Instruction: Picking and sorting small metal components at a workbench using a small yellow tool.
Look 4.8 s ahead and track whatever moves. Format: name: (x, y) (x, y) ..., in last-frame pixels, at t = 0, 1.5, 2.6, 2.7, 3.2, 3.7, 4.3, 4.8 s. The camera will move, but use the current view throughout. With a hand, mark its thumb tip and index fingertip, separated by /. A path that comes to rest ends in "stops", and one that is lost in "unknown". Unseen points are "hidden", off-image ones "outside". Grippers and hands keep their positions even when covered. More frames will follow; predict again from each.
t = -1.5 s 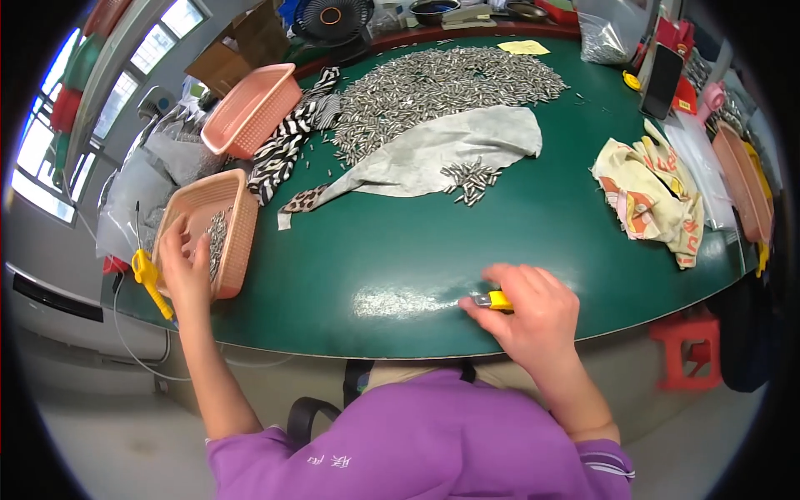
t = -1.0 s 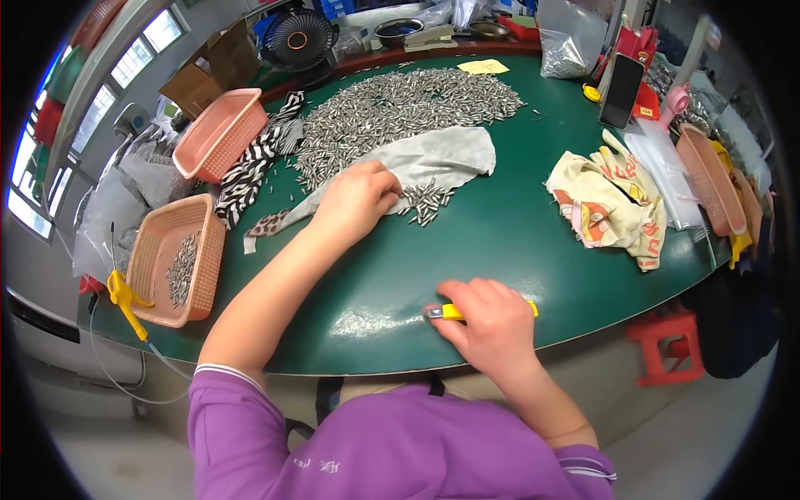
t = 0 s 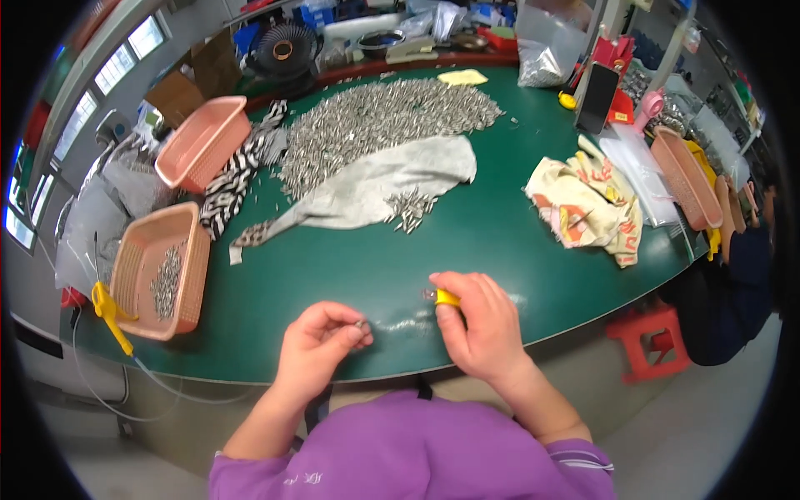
yellow utility knife: (458, 300) (432, 327) hidden hidden (424, 326) hidden hidden hidden
small silver metal cylinder: (362, 326) (375, 337) (373, 334) (374, 335) (373, 334) (373, 338) stops
left hand: (356, 329)/(356, 317) (370, 336)/(372, 336) (367, 334)/(370, 336) (367, 335)/(369, 337) (369, 335)/(370, 336) (370, 337)/(369, 337) (362, 332)/(369, 336) (360, 333)/(371, 342)
right hand: (435, 310)/(438, 278) (412, 341)/(382, 322) (405, 344)/(381, 325) (404, 345)/(381, 326) (410, 336)/(381, 319) (401, 347)/(375, 327) (410, 337)/(380, 315) (403, 349)/(373, 326)

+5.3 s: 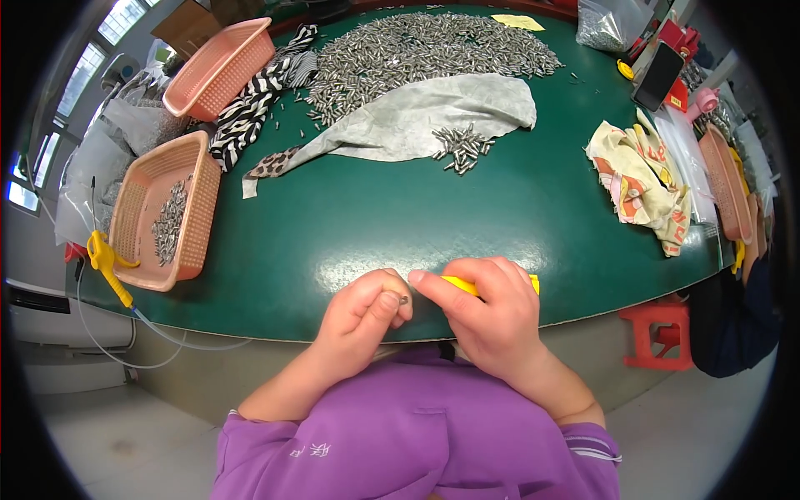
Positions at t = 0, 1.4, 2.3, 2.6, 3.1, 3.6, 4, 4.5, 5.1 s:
yellow utility knife: (472, 289) (470, 297) (469, 306) (467, 305) (466, 300) (465, 299) (465, 298) (464, 297) (477, 317)
left hand: (397, 294)/(405, 312) (399, 291)/(404, 306) (404, 301)/(404, 295) (405, 305)/(405, 297) (409, 302)/(408, 298) (402, 293)/(411, 303) stops
right hand: (443, 300)/(415, 279) (444, 309)/(417, 288) (451, 307)/(447, 287) (441, 313)/(426, 279) (439, 316)/(416, 291) (441, 313)/(423, 285) (438, 316)/(417, 291) (446, 306)/(430, 275) (441, 320)/(418, 298)

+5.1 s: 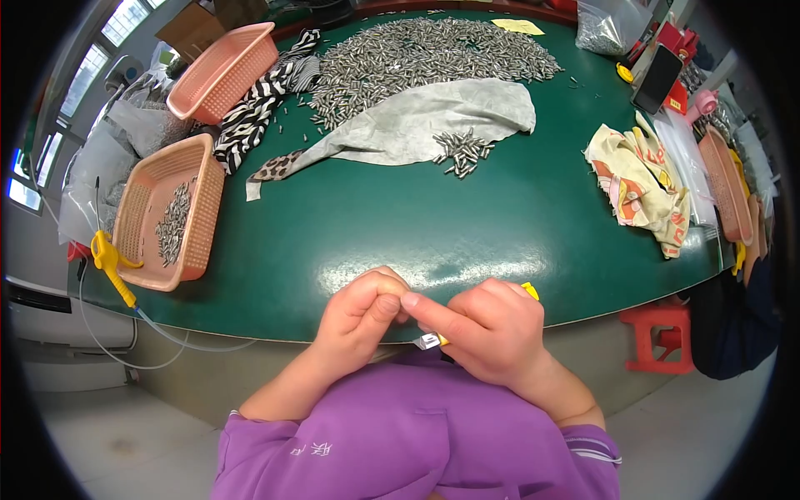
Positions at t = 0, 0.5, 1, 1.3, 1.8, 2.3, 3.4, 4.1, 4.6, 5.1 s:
yellow utility knife: (478, 317) (485, 312) (491, 288) (517, 281) (513, 283) (512, 283) hidden (478, 291) stops
small silver metal cylinder: hidden hidden hidden hidden hidden (379, 202) (408, 293) stops
left hand: (397, 296)/(409, 309) (400, 301)/(408, 303) (149, 209)/(138, 199) (310, 166)/(318, 148) (422, 140)/(422, 132) (373, 202)/(376, 192) (401, 299)/(394, 284) stops
right hand: (442, 321)/(419, 299) (446, 306)/(455, 297) (472, 287)/(475, 264) (480, 288)/(482, 263) (473, 292)/(477, 269) (473, 293)/(476, 271) (442, 311)/(425, 286) (448, 308)/(428, 281) (444, 304)/(424, 280) (439, 308)/(422, 283)

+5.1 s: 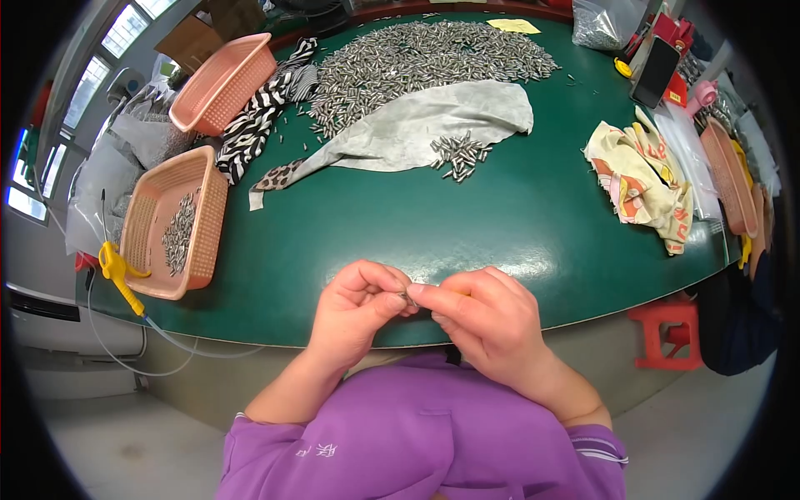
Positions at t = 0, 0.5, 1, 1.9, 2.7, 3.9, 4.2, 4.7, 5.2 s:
yellow utility knife: (471, 293) (471, 290) (464, 298) hidden (470, 294) (476, 318) (483, 311) (506, 278) (513, 279)
left hand: (397, 300)/(392, 291) (398, 300)/(397, 292) (398, 300)/(394, 291) (391, 293)/(398, 291) (395, 295)/(404, 297) (395, 295)/(400, 289) (396, 296)/(401, 291) (262, 244)/(265, 243) (338, 191)/(341, 177)
right hand: (438, 313)/(419, 289) (447, 302)/(424, 280) (438, 316)/(416, 290) (437, 314)/(418, 287) (447, 309)/(422, 286) (449, 325)/(425, 303) (461, 312)/(427, 284) (483, 278)/(490, 271) (475, 285)/(475, 251)

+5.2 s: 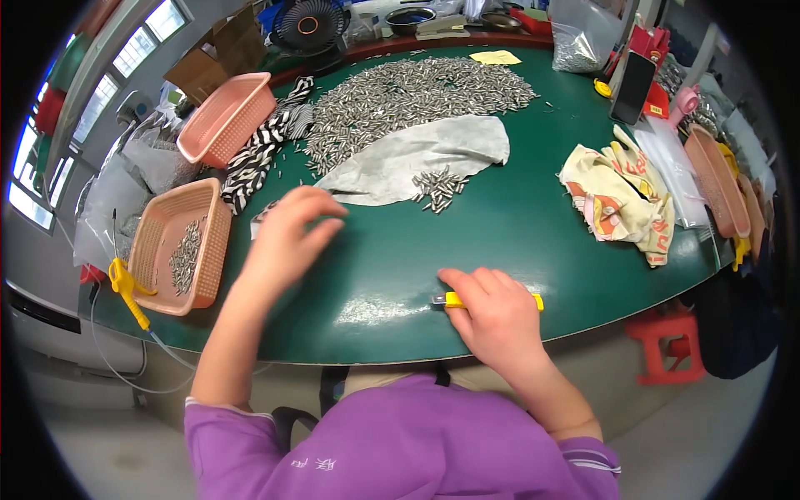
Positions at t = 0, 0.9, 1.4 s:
left hand: (328, 224)/(331, 212) (387, 194)/(386, 186) (357, 300)/(352, 289)

